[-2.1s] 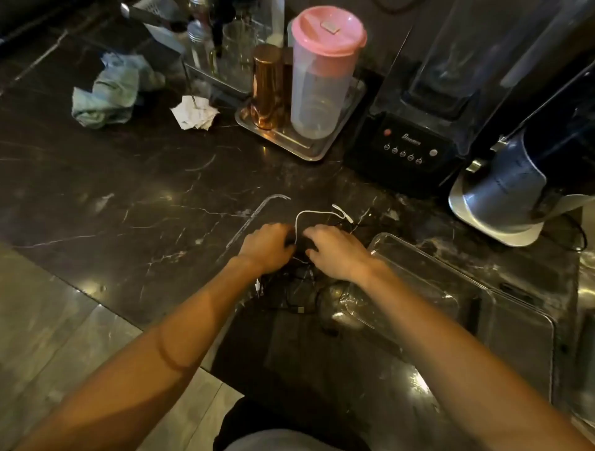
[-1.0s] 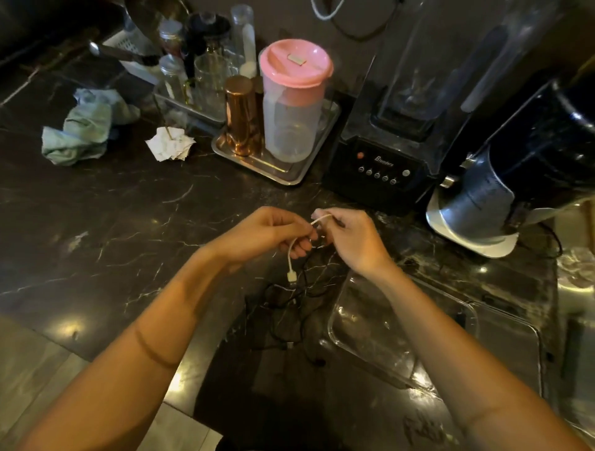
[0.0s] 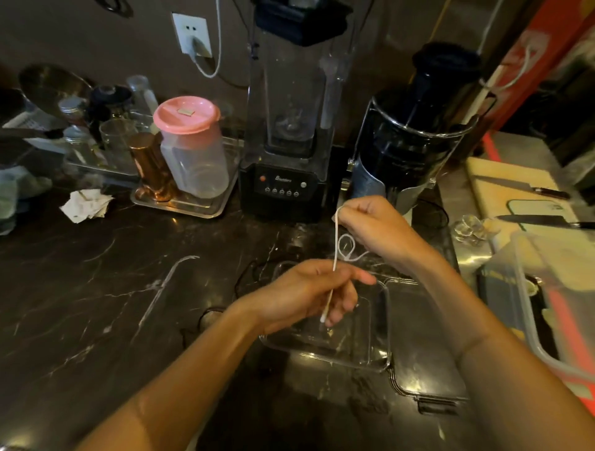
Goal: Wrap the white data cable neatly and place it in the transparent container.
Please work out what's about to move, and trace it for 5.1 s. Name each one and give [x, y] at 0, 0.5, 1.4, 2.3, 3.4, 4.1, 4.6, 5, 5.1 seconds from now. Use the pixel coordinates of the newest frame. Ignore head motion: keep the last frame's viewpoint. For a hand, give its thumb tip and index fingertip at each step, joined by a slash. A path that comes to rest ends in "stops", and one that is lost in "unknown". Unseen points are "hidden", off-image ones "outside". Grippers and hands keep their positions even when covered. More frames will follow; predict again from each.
white data cable: [340, 249] [373, 314] [320, 283] [347, 275] [341, 287] [321, 291] [329, 279] [325, 280] [332, 271]
left hand: [347, 269]/[368, 282] [336, 249]/[351, 220] [315, 218]/[346, 222] [325, 262]/[344, 285] [340, 273]/[350, 292] [318, 252]/[328, 258] [320, 246]/[322, 261] [328, 247]/[338, 265] [326, 247]/[334, 269]
right hand: [335, 212]/[354, 228] [349, 270]/[355, 289] [317, 293]/[344, 328] [339, 245]/[344, 260] [337, 264]/[346, 282] [328, 304]/[320, 308] [332, 279]/[324, 286] [341, 278]/[334, 285] [345, 274]/[339, 283]

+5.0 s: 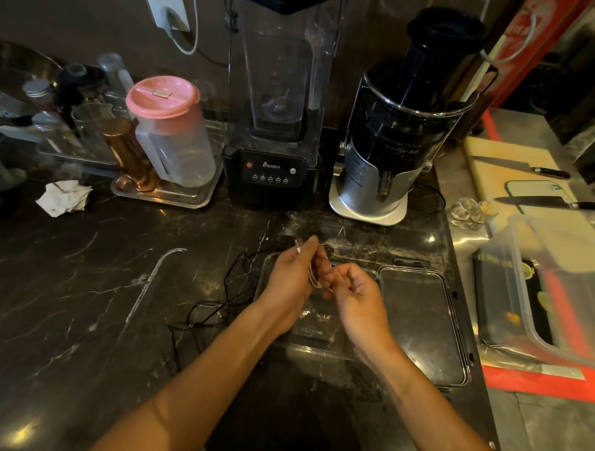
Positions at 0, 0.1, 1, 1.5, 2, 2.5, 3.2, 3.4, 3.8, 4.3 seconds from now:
white data cable: [314, 274] [322, 264] [329, 278] [325, 262] [318, 264] [320, 281] [325, 317] [324, 307] [343, 322] [326, 285]
left hand: [316, 239]/[327, 259] [314, 239]/[323, 262] [319, 254]/[319, 271] [318, 249]/[318, 264] [314, 251]/[317, 265] [318, 280]/[325, 279] [320, 321]/[314, 328] [318, 309]/[315, 317] [337, 326]/[331, 333] [318, 283]/[321, 286]
right hand: [332, 272]/[323, 279] [335, 267]/[329, 277] [333, 265]/[329, 278] [319, 280]/[326, 236] [320, 277]/[323, 250] [323, 289]/[326, 296] [319, 323]/[330, 322] [332, 312]/[346, 313] [332, 293]/[331, 299] [328, 299]/[333, 319]

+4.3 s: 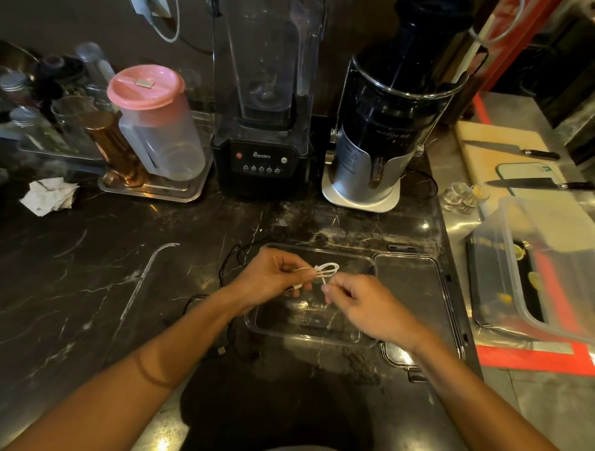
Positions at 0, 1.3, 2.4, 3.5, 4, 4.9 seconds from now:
white data cable: [321, 272] [330, 261] [325, 256] [318, 249] [319, 250] [321, 254]
left hand: [313, 271]/[316, 274] [323, 266]/[329, 270] [323, 261]/[342, 258] [319, 252]/[327, 253] [318, 254]/[320, 258] [324, 257]/[319, 261]
right hand: [323, 287]/[329, 306] [331, 269]/[337, 273] [340, 254]/[329, 249] [328, 264]/[322, 270] [323, 261]/[324, 274] [326, 259]/[331, 280]

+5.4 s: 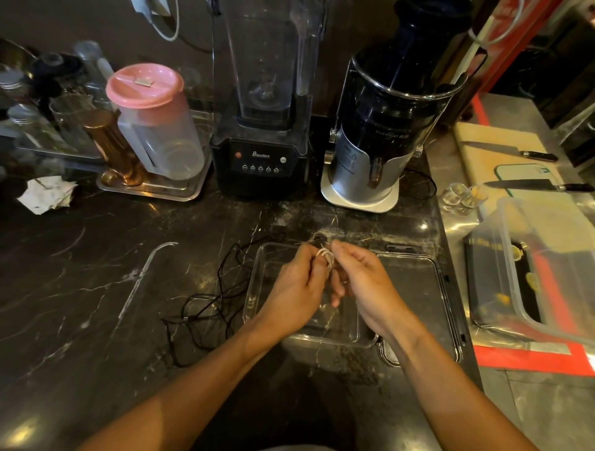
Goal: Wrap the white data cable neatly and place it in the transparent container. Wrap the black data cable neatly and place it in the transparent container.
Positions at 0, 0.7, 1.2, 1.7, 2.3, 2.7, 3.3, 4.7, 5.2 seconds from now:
white data cable: [324, 258] [326, 265] [318, 260] [297, 266] [280, 268] [274, 273] [267, 279] hidden [262, 281]
black data cable: [216, 305] [216, 305] [216, 305] [216, 305] [216, 305] [216, 305] [216, 305] [181, 323] [183, 317]
left hand: [324, 257]/[329, 269] [321, 261]/[329, 275] [310, 256]/[322, 267] [289, 262]/[295, 274] [288, 273]/[297, 280] [288, 270]/[298, 270] [215, 264]/[226, 259] [195, 301]/[199, 299] [191, 299]/[189, 286]
right hand: [328, 245]/[319, 262] [336, 245]/[338, 243] [333, 246]/[320, 253] [298, 274]/[290, 287] [288, 279]/[282, 281] [286, 286]/[279, 283] [277, 282]/[276, 285] [214, 276]/[217, 279] [210, 371]/[208, 353]

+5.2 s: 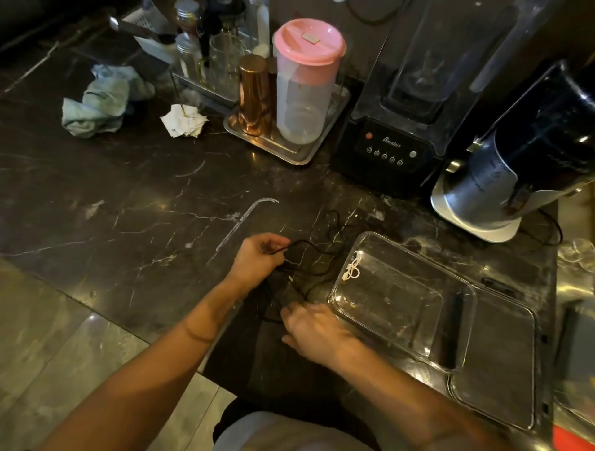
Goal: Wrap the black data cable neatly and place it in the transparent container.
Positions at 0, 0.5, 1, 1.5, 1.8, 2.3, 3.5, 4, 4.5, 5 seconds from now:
black data cable: [297, 274] [312, 278] [418, 200] [510, 260] outside [577, 289] [586, 309] [535, 306] [505, 297] [548, 277]
left hand: [284, 257]/[289, 245] [299, 232]/[309, 251] [323, 232]/[312, 256] [374, 275]/[368, 282] [490, 217]/[495, 250] [489, 290]/[491, 290] [478, 204]/[512, 231] [477, 221]/[507, 259] [476, 257]/[477, 290] [459, 226]/[485, 257]
right hand: [286, 329]/[286, 312] [313, 262]/[312, 266] outside [521, 135]/[518, 140] [535, 146]/[536, 156] outside [463, 270]/[448, 294] [466, 272]/[481, 292] [466, 240]/[470, 275] [502, 239]/[485, 251]

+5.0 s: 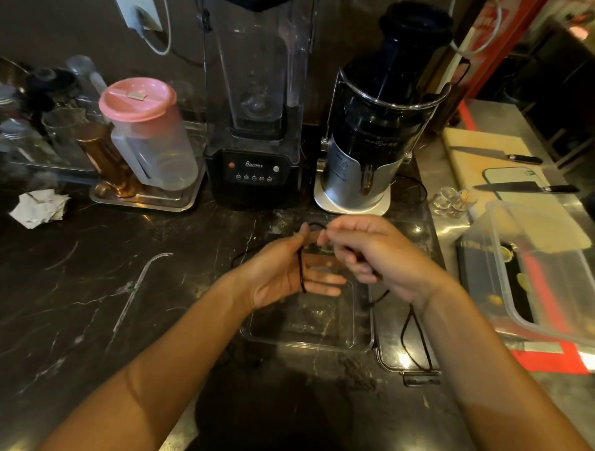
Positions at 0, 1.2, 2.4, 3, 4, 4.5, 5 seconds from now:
black data cable: [311, 265] [303, 258] [279, 264] [260, 282] [302, 283] [294, 258] [308, 256]
left hand: [309, 226]/[341, 243] [308, 236]/[320, 256] [263, 209]/[283, 211] [242, 225]/[258, 228] [319, 247]/[337, 257] [296, 231]/[317, 239] [301, 225]/[300, 241]
right hand: [330, 229]/[321, 243] [311, 228]/[319, 246] [329, 277]/[338, 285] [344, 270]/[339, 264] [319, 264]/[319, 270] [314, 244]/[308, 259] [301, 276]/[308, 270]

